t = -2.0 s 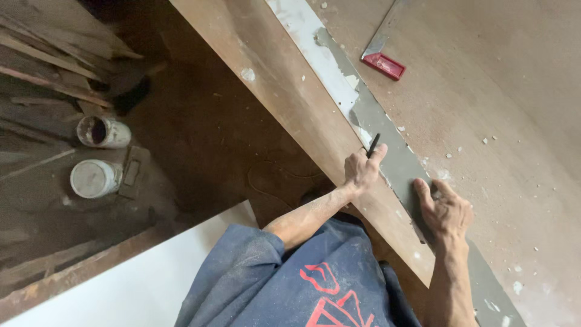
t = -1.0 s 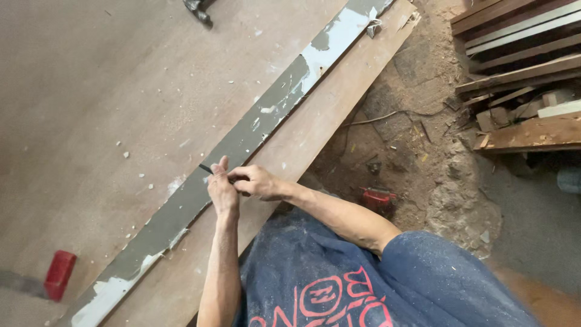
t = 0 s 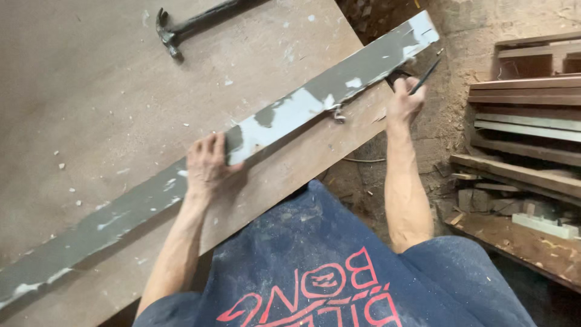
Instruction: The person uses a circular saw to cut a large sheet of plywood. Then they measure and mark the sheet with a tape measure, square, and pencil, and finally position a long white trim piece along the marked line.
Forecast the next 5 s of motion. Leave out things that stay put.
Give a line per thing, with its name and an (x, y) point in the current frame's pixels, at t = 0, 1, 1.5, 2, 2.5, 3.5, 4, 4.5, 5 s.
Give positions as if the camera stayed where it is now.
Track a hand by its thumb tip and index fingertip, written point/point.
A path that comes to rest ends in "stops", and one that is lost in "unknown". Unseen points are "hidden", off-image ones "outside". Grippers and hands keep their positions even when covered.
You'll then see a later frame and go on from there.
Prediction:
long white and gray trim strip: (64, 250) (93, 196) (86, 196) (39, 252) (20, 272) (25, 237) (100, 174) (165, 155) (161, 160)
black pencil: (424, 77) (364, 35) (349, 38) (350, 34) (338, 35) (249, 124) (285, 99) (307, 89) (310, 91)
claw hammer with dark handle: (207, 18) (207, 18) (207, 18) (207, 18) (207, 18) (215, 23) (349, 65) (410, 44) (401, 26)
left hand: (240, 167)/(219, 133) (300, 120)/(274, 86) (310, 106)/(293, 77) (329, 90)/(311, 61) (327, 91)/(309, 62) (258, 117)/(252, 119) (318, 97)/(292, 69) (339, 72)/(312, 52) (341, 76)/(315, 57)
right hand: (399, 80)/(408, 80) (355, 54)/(365, 42) (344, 52)/(348, 49) (362, 47)/(364, 51) (354, 57)/(353, 46) (206, 34)/(199, 17) (337, 71)/(340, 71) (399, 43)/(392, 35) (389, 36)/(385, 15)

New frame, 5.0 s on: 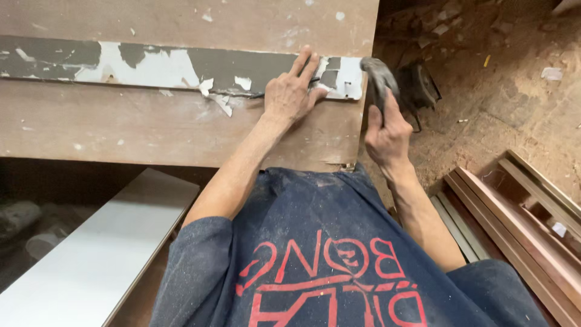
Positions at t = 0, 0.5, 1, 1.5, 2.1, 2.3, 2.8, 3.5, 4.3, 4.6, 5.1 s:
long white and gray trim strip: (45, 59) (10, 59) (33, 50) (27, 30) (34, 14) (42, 12) (58, 6) (48, 3) outside outside outside
black pencil: (286, 87) (280, 83) (244, 72) (247, 71) (246, 73) (246, 74) (249, 66) (252, 69) (251, 74) (251, 81) (217, 103)
claw hammer with dark handle: (385, 109) (382, 110) (378, 103) (382, 92) (384, 90) (384, 93) (386, 91) (388, 88) (386, 90) (390, 90) (290, 89)
left hand: (324, 95)/(315, 57) (323, 104)/(307, 48) (290, 98)/(263, 55) (293, 90)/(269, 46) (297, 93)/(269, 44) (297, 92)/(270, 45) (300, 85)/(271, 42) (302, 86)/(273, 45) (297, 97)/(271, 44) (295, 98)/(267, 42) (195, 77)/(213, 66)
right hand: (376, 105)/(387, 82) (372, 102)/(379, 87) (362, 91)/(372, 92) (365, 86)/(376, 88) (365, 84)/(377, 89) (365, 85)/(376, 89) (366, 86)/(376, 85) (368, 81)/(377, 80) (368, 85)/(376, 88) (370, 84)/(381, 81) (266, 103)/(286, 97)

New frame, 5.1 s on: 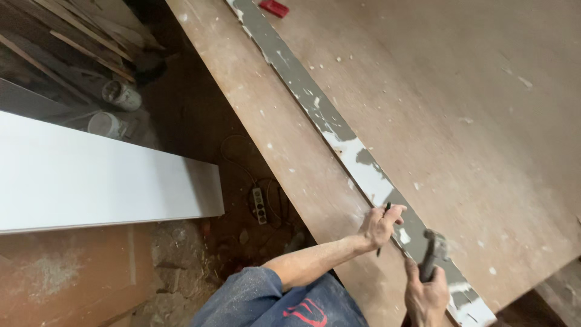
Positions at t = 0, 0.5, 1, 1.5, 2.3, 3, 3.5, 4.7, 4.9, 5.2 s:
long white and gray trim strip: (277, 53) (283, 54) (283, 54) (283, 54) (283, 54) (283, 54) (268, 52) (260, 37) (248, 37) (234, 11)
black pencil: (383, 229) (259, 160) (234, 84) (144, 61) hidden hidden hidden hidden hidden hidden
claw hammer with dark handle: (427, 271) (285, 185) (265, 108) (178, 69) (146, 18) outside outside stops
left hand: (396, 209)/(403, 212) (259, 148)/(270, 164) (195, 134)/(213, 140) (149, 58)/(167, 65) (119, 58)/(123, 69) outside outside outside outside outside
right hand: (409, 262)/(421, 272) (263, 170)/(276, 168) (237, 97)/(241, 95) (150, 60)/(154, 58) (120, 1)/(133, 3) outside outside unknown

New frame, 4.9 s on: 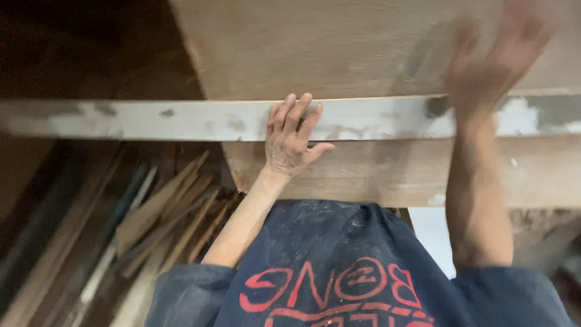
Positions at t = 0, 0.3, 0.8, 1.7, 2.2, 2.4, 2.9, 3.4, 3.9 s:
long white and gray trim strip: (536, 114) (445, 112) (449, 115) outside outside outside (509, 124) outside outside
left hand: (331, 145)/(315, 107) (196, 133)/(174, 140) (202, 128)/(199, 115) (205, 133)/(201, 116) (203, 131)/(197, 116) (207, 132)/(169, 133) (273, 146)/(261, 102) (281, 139)/(273, 96) (332, 151)/(351, 123)
right hand: (474, 21)/outside (311, 135)/(328, 113) (304, 141)/(321, 119) (309, 142)/(320, 123) (305, 142)/(320, 122) (306, 141)/(323, 108) (305, 143)/(328, 99) (323, 146)/(361, 104) (392, 193)/(416, 193)

